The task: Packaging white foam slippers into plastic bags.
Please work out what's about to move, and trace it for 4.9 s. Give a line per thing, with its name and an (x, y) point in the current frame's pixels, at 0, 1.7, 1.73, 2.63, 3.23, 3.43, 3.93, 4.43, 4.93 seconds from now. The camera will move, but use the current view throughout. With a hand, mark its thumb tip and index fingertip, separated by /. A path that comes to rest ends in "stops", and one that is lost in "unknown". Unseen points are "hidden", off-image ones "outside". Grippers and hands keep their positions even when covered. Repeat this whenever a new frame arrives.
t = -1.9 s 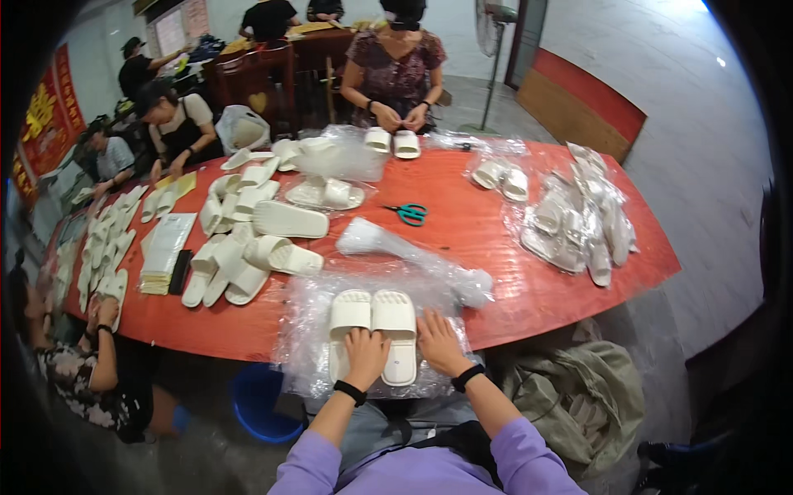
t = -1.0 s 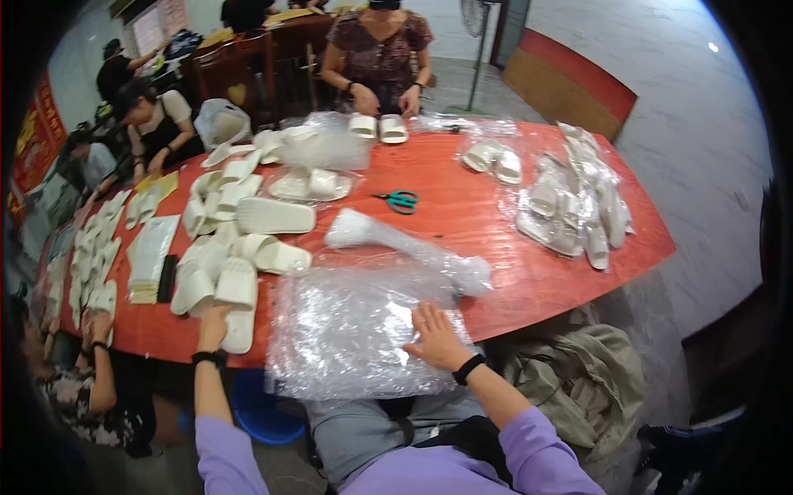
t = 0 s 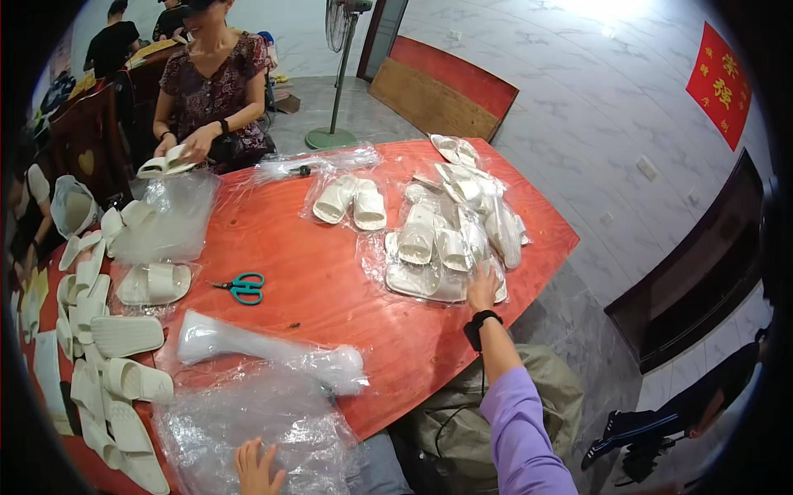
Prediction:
pair of white foam slippers: (434, 241) (249, 432) (248, 431) (239, 431) (239, 431) (239, 431) (239, 431) (251, 425) (192, 433)
clear plastic bag: (434, 241) (253, 432) (252, 431) (242, 435) (244, 439) (243, 440) (245, 443) (258, 439) (260, 445)
left hand: (282, 471)/(272, 445) (276, 450)/(273, 432) (276, 445)/(273, 427) (184, 464)/(170, 447) (222, 477)/(222, 476) (238, 478)/(227, 456) (238, 458)/(222, 430) (270, 439)/(262, 430) (190, 441)/(189, 439)
right hand: (476, 278)/(489, 263) (355, 457)/(341, 461) (355, 457)/(341, 460) (287, 431)/(284, 394) (286, 427)/(291, 388) (285, 432)/(289, 390) unknown

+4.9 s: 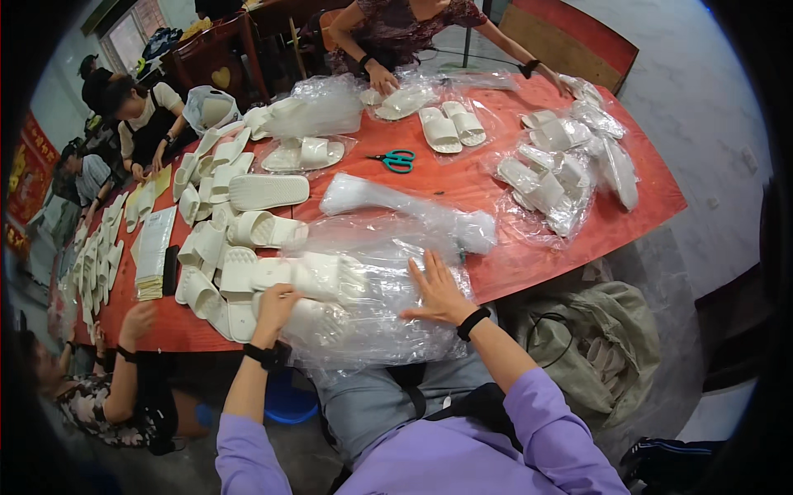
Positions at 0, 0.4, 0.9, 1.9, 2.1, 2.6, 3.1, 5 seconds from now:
pair of white foam slippers: (301, 295) (219, 289) (379, 296) (389, 299) (383, 299) (393, 297) (406, 290) (370, 311)
clear plastic bag: (375, 297) (361, 295) (355, 300) stops
left hand: (300, 295)/(298, 295) (190, 318)/(197, 306) (366, 306)/(365, 298) (386, 320)/(373, 299) (375, 323)/(360, 301) (394, 320)/(389, 301) (429, 310)/(410, 283) (366, 399)/(368, 389)
right hand: (403, 317)/(414, 261) (399, 324)/(398, 271) (399, 310)/(396, 275) (500, 250)/(498, 244) (487, 247)/(486, 242) (495, 244)/(496, 243) (546, 246)/(543, 244) (498, 296)/(498, 290)

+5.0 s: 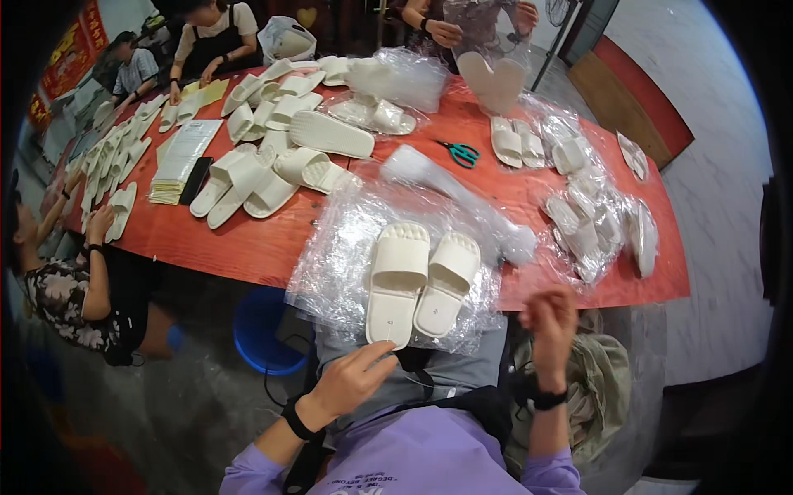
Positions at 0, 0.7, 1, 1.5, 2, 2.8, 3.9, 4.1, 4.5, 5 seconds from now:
thin clear plastic tie: hidden hidden hidden (482, 261) (481, 251) (478, 251) (404, 228) (407, 229) (424, 245) (430, 245)
left hand: (384, 369)/(392, 360) (391, 313)/(391, 308) (403, 301)/(398, 299) (404, 296)/(398, 298) (406, 296)/(401, 296) (408, 297)/(403, 295) (429, 310)/(413, 279) (419, 309)/(412, 284) (411, 259)/(419, 243) (421, 251)/(423, 248)
right hand: (543, 304)/(546, 298) (416, 301)/(441, 273) (433, 308)/(440, 289) (484, 252)/(484, 254) (486, 246)/(487, 249) (480, 244)/(478, 248) (417, 234)/(407, 228) (417, 230)/(410, 226) (438, 248)/(436, 242) (444, 259)/(444, 238)

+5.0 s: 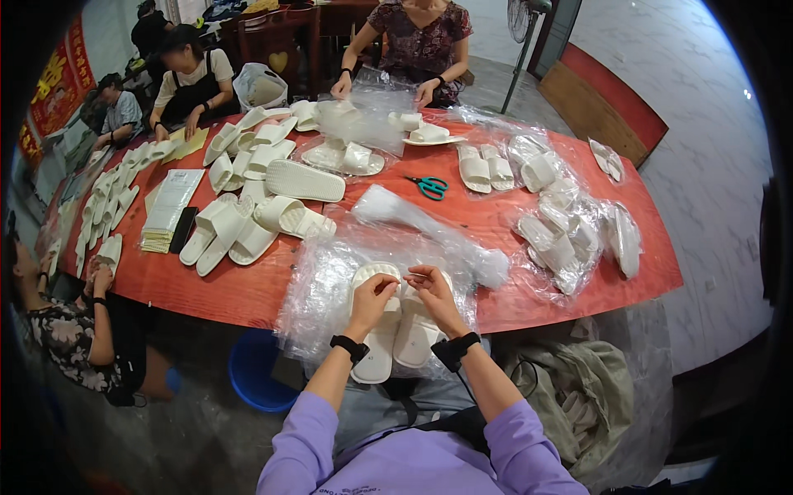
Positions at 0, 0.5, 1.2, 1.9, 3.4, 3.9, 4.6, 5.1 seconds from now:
pair of white foam slippers: (396, 318) (396, 318) (396, 318) (396, 318) (256, 235) (259, 237) (237, 222) (244, 246)
left hand: (395, 285)/(397, 282) (397, 284)/(399, 284) (400, 288)/(402, 284) (399, 290)/(400, 290) (303, 277)/(297, 252) (270, 241)/(245, 216) (217, 225)/(206, 191) (361, 295)/(373, 266)
right hand: (418, 290)/(415, 270) (413, 281)/(414, 276) (409, 285)/(409, 280) (404, 291)/(408, 288) (437, 318)/(447, 293) (321, 235)/(317, 235) (363, 247)/(352, 226) (441, 350)/(440, 315)

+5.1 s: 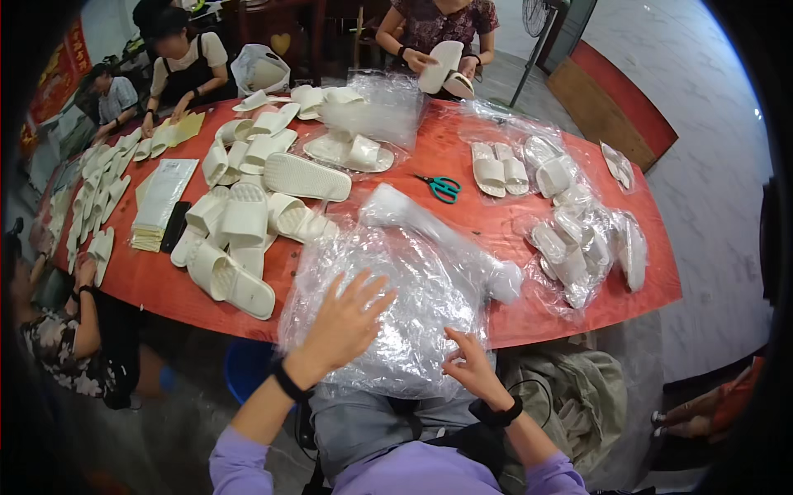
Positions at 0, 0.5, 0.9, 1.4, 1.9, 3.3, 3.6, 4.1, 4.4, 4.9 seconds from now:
pair of white foam slippers: (567, 257) (567, 257) (567, 257) (567, 257) (567, 257) (387, 314) stops
clear plastic bag: (565, 261) (565, 261) (565, 261) (565, 261) (565, 261) (387, 319) stops
left hand: (364, 315)/(377, 284) (369, 361)/(372, 320) (354, 361)/(348, 325) (389, 335)/(390, 313) (386, 336)/(386, 305) (321, 283)/(331, 273) (359, 321)/(357, 298) (324, 269)/(334, 285) (290, 253)/(328, 263) (368, 329)/(378, 322)
right hand: (446, 367)/(446, 331) (461, 356)/(449, 328) (423, 343)/(419, 303) (394, 358)/(391, 318) (566, 294)/(576, 274) (416, 362)/(395, 333) (445, 311)/(454, 285) (428, 320)/(449, 287) (413, 339)/(435, 297) (413, 340)/(435, 298)

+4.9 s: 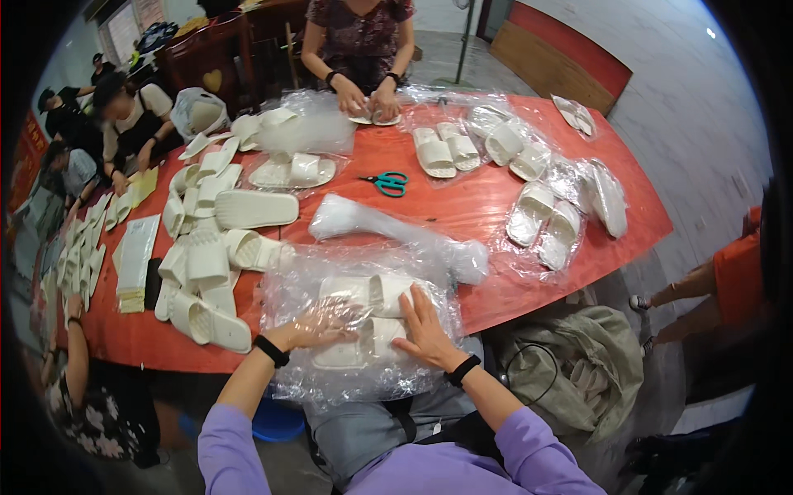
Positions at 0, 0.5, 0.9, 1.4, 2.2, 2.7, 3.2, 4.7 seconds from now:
pair of white foam slippers: (365, 319) (368, 311) (273, 302) (359, 350) (355, 325) (354, 332) stops
left hand: (347, 337)/(357, 329) (352, 327)/(358, 325) (265, 313)/(274, 308) (352, 406)/(343, 385) (363, 335)/(354, 327) (345, 363)/(343, 336) (365, 394)/(340, 344) (371, 374)/(401, 353)

